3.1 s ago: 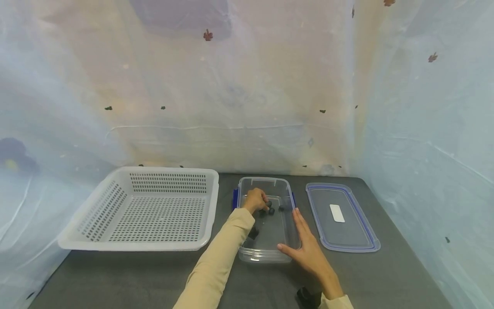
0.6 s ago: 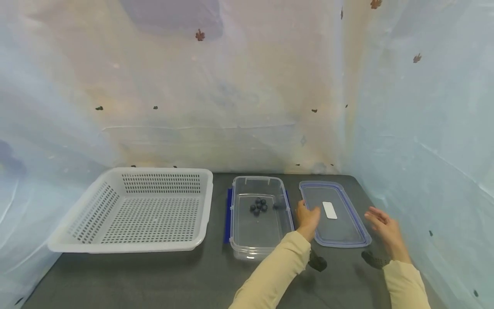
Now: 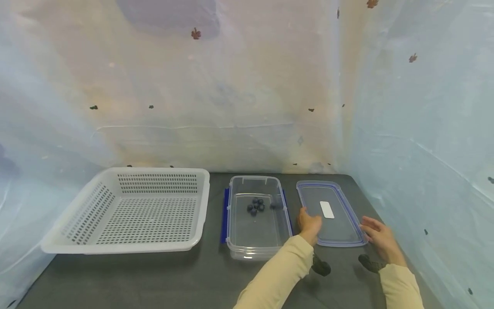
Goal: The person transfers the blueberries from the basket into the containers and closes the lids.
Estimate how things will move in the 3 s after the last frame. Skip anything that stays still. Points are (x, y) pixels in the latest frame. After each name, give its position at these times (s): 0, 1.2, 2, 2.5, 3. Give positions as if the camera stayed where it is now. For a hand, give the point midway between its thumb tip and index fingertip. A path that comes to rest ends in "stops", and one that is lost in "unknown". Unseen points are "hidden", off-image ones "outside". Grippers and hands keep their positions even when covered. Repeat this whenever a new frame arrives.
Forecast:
clear plastic lid with blue trim: (330, 212) (339, 205) (312, 189) (282, 189) (268, 183)
left hand: (311, 215) (315, 206) (279, 187) (246, 181) (234, 177)
right hand: (359, 223) (367, 218) (340, 200) (307, 196) (295, 187)

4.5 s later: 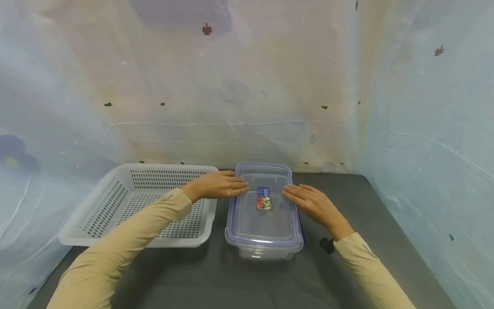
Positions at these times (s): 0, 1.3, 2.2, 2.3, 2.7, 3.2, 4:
clear plastic lid with blue trim: (264, 203) (268, 210) stops
left hand: (238, 190) (244, 196) (242, 233) (241, 233) (244, 233) (244, 237) (235, 223)
right hand: (286, 196) (288, 201) (289, 235) (289, 235) (292, 237) (291, 241) (301, 227)

